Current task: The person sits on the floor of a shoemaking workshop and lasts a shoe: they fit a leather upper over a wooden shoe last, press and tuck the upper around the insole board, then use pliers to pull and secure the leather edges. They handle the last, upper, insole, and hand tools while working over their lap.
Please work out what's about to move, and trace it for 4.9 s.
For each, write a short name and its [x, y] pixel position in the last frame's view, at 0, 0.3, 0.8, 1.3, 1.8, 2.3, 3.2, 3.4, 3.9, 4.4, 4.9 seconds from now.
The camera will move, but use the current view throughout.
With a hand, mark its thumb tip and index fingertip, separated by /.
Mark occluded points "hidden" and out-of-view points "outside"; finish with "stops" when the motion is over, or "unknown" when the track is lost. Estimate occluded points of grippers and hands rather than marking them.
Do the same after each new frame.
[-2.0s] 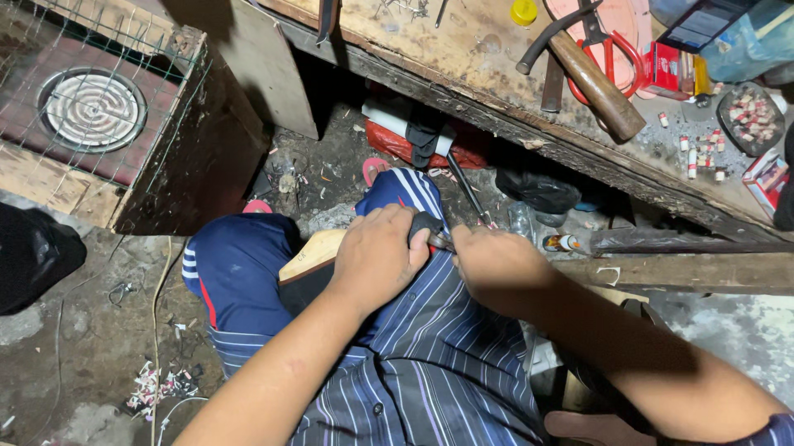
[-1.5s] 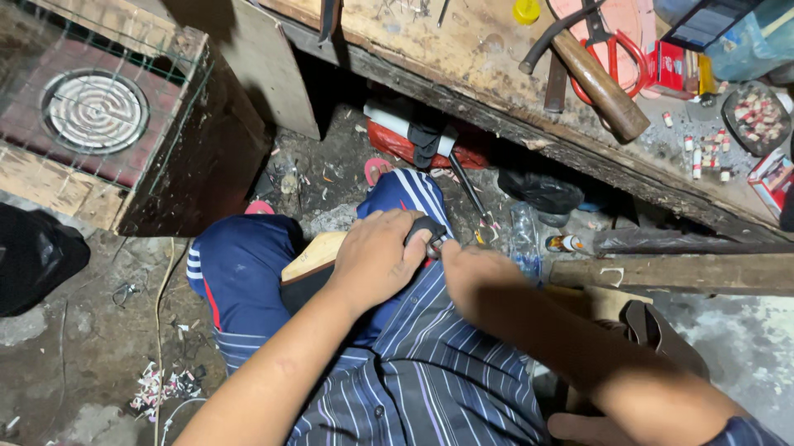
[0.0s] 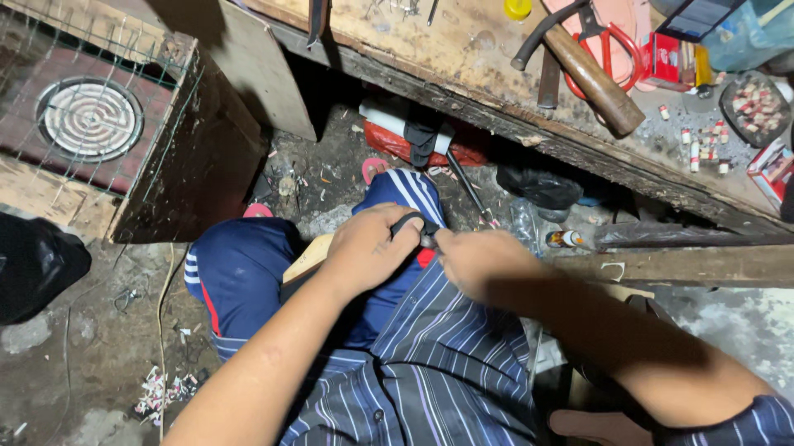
wooden shoe last with black leather upper and pink insole: [320, 261] [322, 261] [321, 260] [325, 259] [331, 261] [335, 253] [334, 242] [333, 245] [328, 253] [323, 244] [355, 259]
metal lasting pliers: [433, 243] [460, 238] [433, 245] [456, 243] [450, 269] [436, 329] [452, 323] stops
wooden-handled cobbler's hammer: [581, 67] [581, 67] [581, 67] [581, 67] [581, 67] [581, 67] [487, 198] [486, 212] [484, 216] [458, 187] [496, 185]
left hand: [417, 227]/[418, 222] [421, 226]/[418, 219] [421, 229]/[421, 219] [422, 235]/[417, 217] [428, 237]/[426, 226] [429, 230]/[416, 221] [424, 237]/[418, 227] [423, 238]/[418, 227] [424, 244]/[422, 225] [409, 234]/[406, 207] [383, 223]/[388, 215]
right hand: [450, 264]/[454, 251] [451, 266]/[454, 260] [451, 267]/[455, 256] [448, 269]/[454, 274] [433, 299]/[462, 306] [442, 349]/[449, 324] [489, 246]/[501, 222] [478, 259]/[498, 234] [465, 235]/[458, 224] [440, 228]/[450, 213] [432, 221]/[430, 204]

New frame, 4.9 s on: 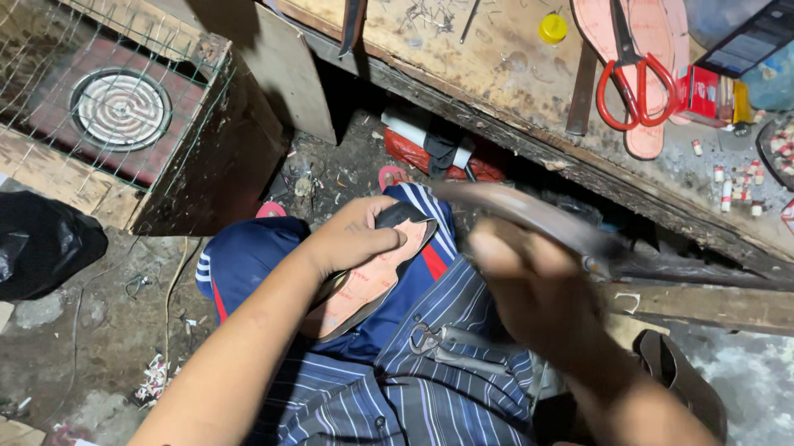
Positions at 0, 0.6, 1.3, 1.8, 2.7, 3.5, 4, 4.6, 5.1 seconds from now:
wooden shoe last with black leather upper and pink insole: [368, 275] [359, 285] [324, 272] [114, 348] [160, 414] [135, 348] [179, 370] [207, 345] [148, 351]
metal lasting pliers: [457, 347] [457, 347] [457, 347] [456, 345] [327, 371] [275, 299] [323, 310] [331, 298] [287, 314]
wooden-handled cobbler's hammer: [527, 225] [452, 276] [578, 120] [568, 165] stops
left hand: [400, 241]/[405, 233] [387, 271]/[408, 230] [325, 261]/[323, 193] [87, 336]/[1, 274] [206, 428]/[180, 369] [162, 331]/[122, 299] [198, 375]/[149, 331] [236, 358]/[210, 301] [147, 363]/[151, 303]
right hand: [452, 247]/[450, 229] [428, 275]/[424, 245] [570, 140]/[596, 113] [441, 376]/[449, 328] outside/[252, 406] [234, 330]/[241, 304] [297, 374]/[280, 295] [292, 335]/[299, 304] [284, 360]/[261, 302]

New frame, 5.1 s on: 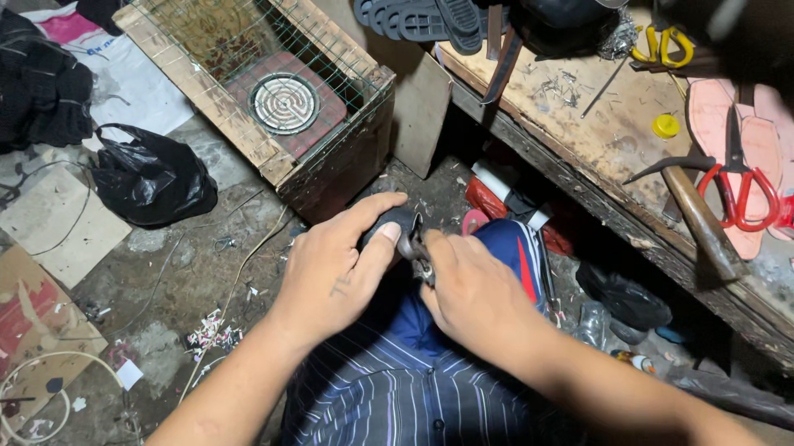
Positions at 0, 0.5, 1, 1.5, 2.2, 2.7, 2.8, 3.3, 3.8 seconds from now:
wooden shoe last with black leather upper and pink insole: [392, 229] [410, 240] [423, 246] [409, 248] [413, 250] [403, 256] [398, 251] [418, 257] [418, 249]
metal lasting pliers: [423, 266] [458, 300] [466, 279] [446, 315] [452, 282] [428, 323] [424, 319] [459, 300] [435, 304]
left hand: [395, 234]/[401, 201] [418, 245]/[424, 218] [428, 260]/[433, 224] [411, 254]/[420, 225] [418, 259]/[416, 230] [409, 259]/[414, 232] [404, 257]/[406, 234] [421, 271]/[417, 241] [416, 251]/[426, 226]
right hand: [433, 288]/[437, 237] [431, 315]/[434, 295] [455, 291]/[462, 267] [426, 339]/[422, 307] [440, 293]/[453, 279] [418, 352]/[419, 315] [417, 344]/[418, 312] [447, 316]/[455, 294] [430, 335]/[432, 300]

